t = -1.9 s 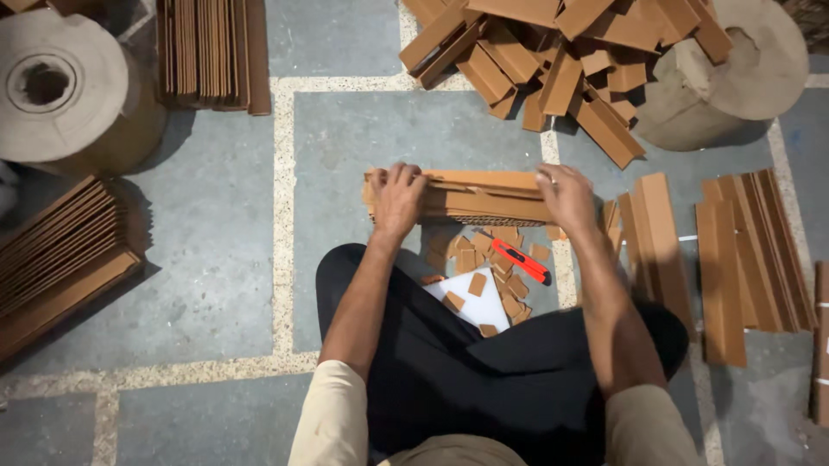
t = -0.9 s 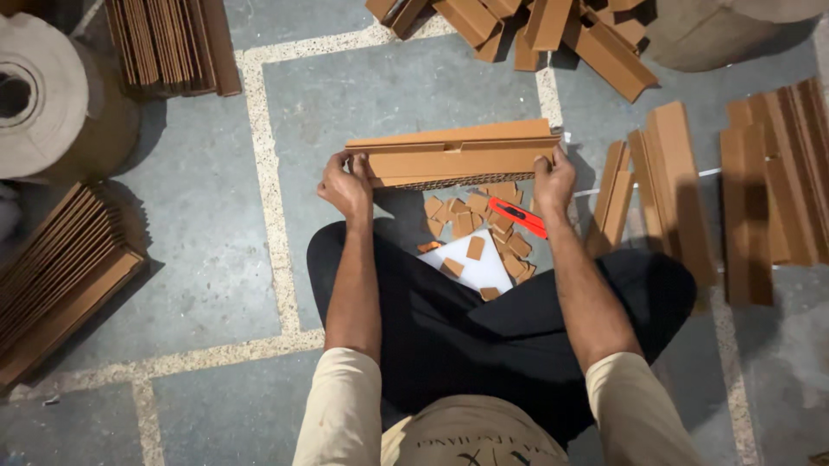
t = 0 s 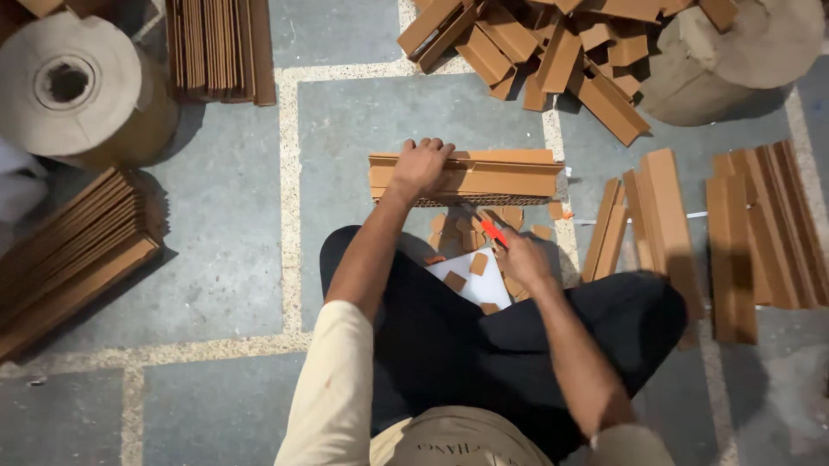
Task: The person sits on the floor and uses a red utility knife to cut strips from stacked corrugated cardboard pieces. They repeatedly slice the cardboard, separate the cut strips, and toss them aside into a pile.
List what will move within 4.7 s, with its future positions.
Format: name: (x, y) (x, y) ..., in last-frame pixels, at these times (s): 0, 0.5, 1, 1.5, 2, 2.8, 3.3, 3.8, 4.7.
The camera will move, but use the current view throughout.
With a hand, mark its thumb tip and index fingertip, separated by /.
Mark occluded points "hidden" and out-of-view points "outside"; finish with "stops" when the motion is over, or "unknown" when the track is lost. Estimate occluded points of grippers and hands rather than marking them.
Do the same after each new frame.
red utility knife: (492, 230) (480, 190) (477, 190) (471, 173) (494, 196) (488, 181) (495, 208) hidden hidden
brown cardboard angle strip: (466, 162) (475, 159) (475, 160) (475, 159) (482, 164) (480, 162) (479, 167) (481, 165) (543, 149)
left hand: (446, 171)/(447, 152) (462, 169)/(458, 164) (463, 174)/(463, 161) (460, 161)/(463, 156) (466, 163)/(469, 158) (472, 170)/(478, 157) (468, 176)/(474, 168) (452, 191)/(462, 161) (508, 202)/(505, 187)
right hand: (498, 254)/(503, 236) (475, 204)/(485, 198) (471, 206)/(485, 204) (471, 185)/(483, 184) (487, 210)/(501, 206) (485, 198)/(503, 193) (497, 226)/(508, 218) (502, 198)/(503, 183) (525, 185)/(527, 189)

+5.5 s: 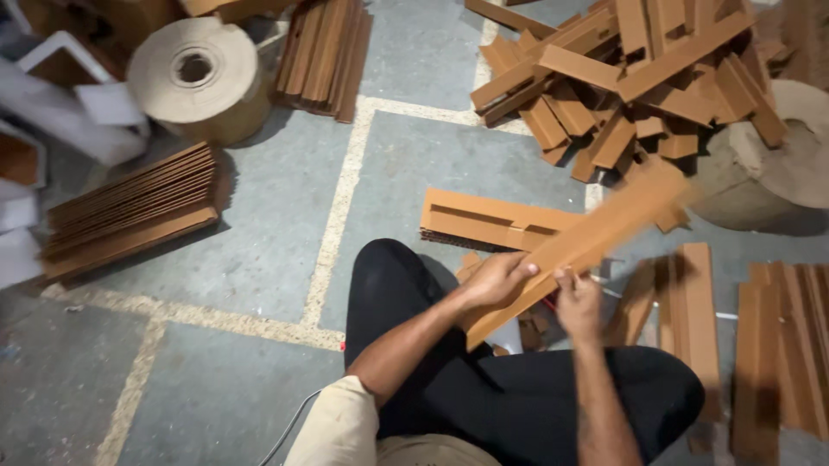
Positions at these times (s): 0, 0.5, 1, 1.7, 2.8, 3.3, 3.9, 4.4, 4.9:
brown cardboard angle strip: (574, 252) (522, 218) (664, 107) (623, 116) hidden hidden hidden hidden hidden
brown cardboard angle strip: (698, 317) (698, 317) (698, 317) (696, 305) (518, 219) (503, 223) (505, 217) (502, 210) (511, 205)
left hand: (536, 263)/(542, 257) (503, 236)/(505, 226) (536, 248)/(532, 215) (473, 223)/(472, 203) (467, 213)/(474, 203) (433, 198)/(424, 190) (432, 194)/(424, 191) (424, 195)/(419, 192) (428, 202)/(420, 177)
right hand: (560, 266)/(554, 265) (545, 300)/(553, 286) (664, 158)/(682, 147) (695, 352)/(720, 349) (583, 225)/(586, 216) (573, 259)/(580, 254) (581, 249)/(582, 252) (582, 245)/(592, 238) (547, 301)/(550, 295)

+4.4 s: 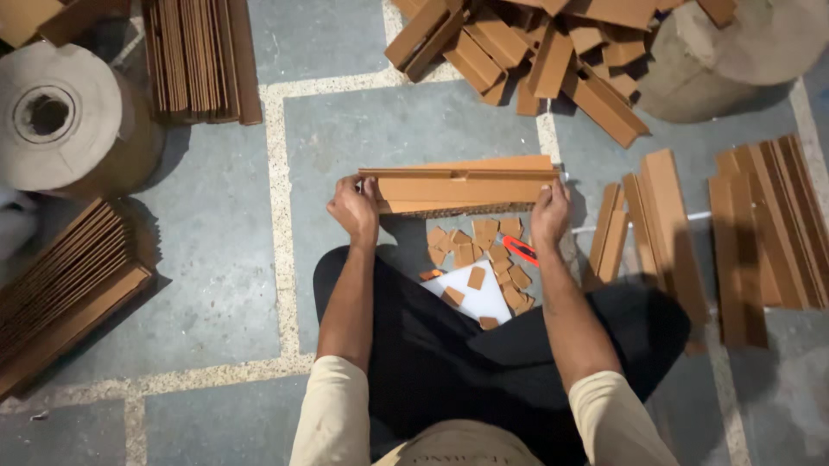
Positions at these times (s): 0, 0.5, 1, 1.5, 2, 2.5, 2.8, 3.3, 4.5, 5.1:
red utility knife: (521, 250) (517, 246) (508, 238) (490, 208) (485, 198) (491, 198) (506, 208) (503, 199) (505, 259) (537, 262)
notched cardboard angle template: (457, 189) (465, 184) (476, 179) (485, 188) (487, 187) (490, 184) (491, 186) (491, 184) (486, 195) (482, 197)
brown cardboard angle strip: (457, 172) (466, 171) (479, 167) (488, 173) (489, 170) (491, 169) (494, 172) (493, 167) (481, 184) (479, 171)
left hand: (368, 183)/(362, 181) (375, 191)/(357, 167) (456, 163)/(461, 162) (468, 180)/(466, 175) (468, 181)/(472, 172) (473, 179)/(472, 171) (475, 180)/(480, 170) (479, 179)/(484, 167) (464, 200)/(467, 180) (455, 203)/(460, 193)
right hand: (548, 190)/(556, 179) (526, 253)/(527, 245) (504, 249)/(514, 237) (484, 224)/(497, 215) (481, 215)/(493, 216) (490, 213)/(501, 207) (499, 225)/(512, 220) (497, 215)/(509, 210) (502, 245)/(504, 237) (491, 159)/(494, 160)

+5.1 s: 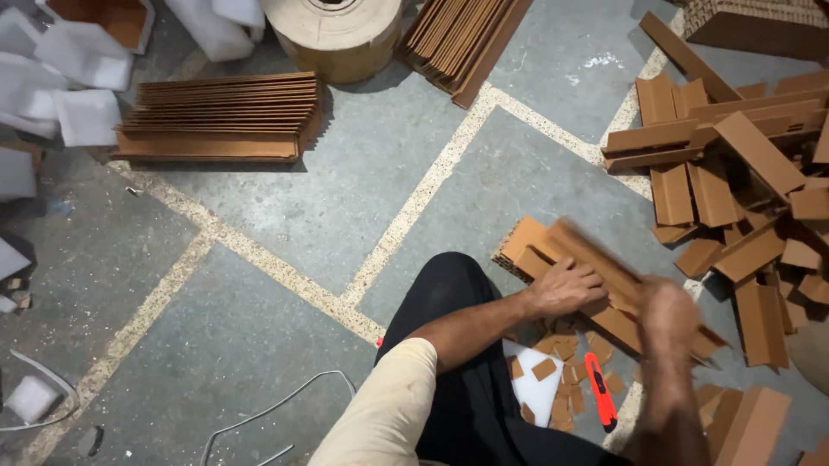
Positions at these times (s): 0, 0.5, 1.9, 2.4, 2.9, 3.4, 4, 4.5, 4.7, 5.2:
notched cardboard angle template: (606, 304) (599, 305) (599, 305) (599, 305) (592, 304) (594, 347) (593, 309) (579, 296) (582, 293) (596, 290)
brown cardboard angle strip: (628, 285) (742, 381) (642, 352) outside stops
brown cardboard angle strip: (751, 434) (751, 434) (751, 434) outside (749, 448) (749, 340) (600, 282) (588, 284) (592, 281) (609, 280)
left hand: (590, 296)/(600, 292) (649, 382)/(658, 359) (624, 359)/(623, 348) (652, 308)/(683, 277) (571, 292)/(585, 275) (566, 312)/(584, 307) (562, 277)/(574, 272) (522, 239)/(515, 228) (523, 239)/(520, 228) (547, 229)/(542, 224)
right hand: (651, 284)/(649, 286) (675, 368)/(681, 365) (658, 448)/(689, 425) outside outside (800, 455)/(818, 429) (699, 350)/(703, 341) (667, 355)/(681, 350) (680, 349)/(682, 348) (690, 348)/(690, 346)

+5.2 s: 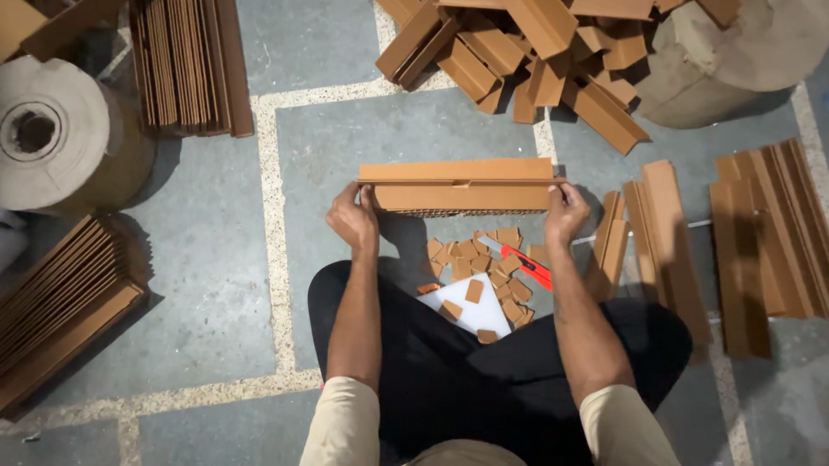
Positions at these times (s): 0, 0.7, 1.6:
red utility knife: (526, 265) (526, 265) (505, 217)
notched cardboard angle template: (461, 195) (458, 183) (481, 172)
brown cardboard angle strip: (461, 181) (459, 170) (486, 156)
left hand: (368, 185)/(363, 183) (356, 184)/(341, 178) (460, 161)/(467, 157)
right hand: (554, 186)/(554, 184) (550, 203)/(553, 200) (498, 234)/(504, 224)

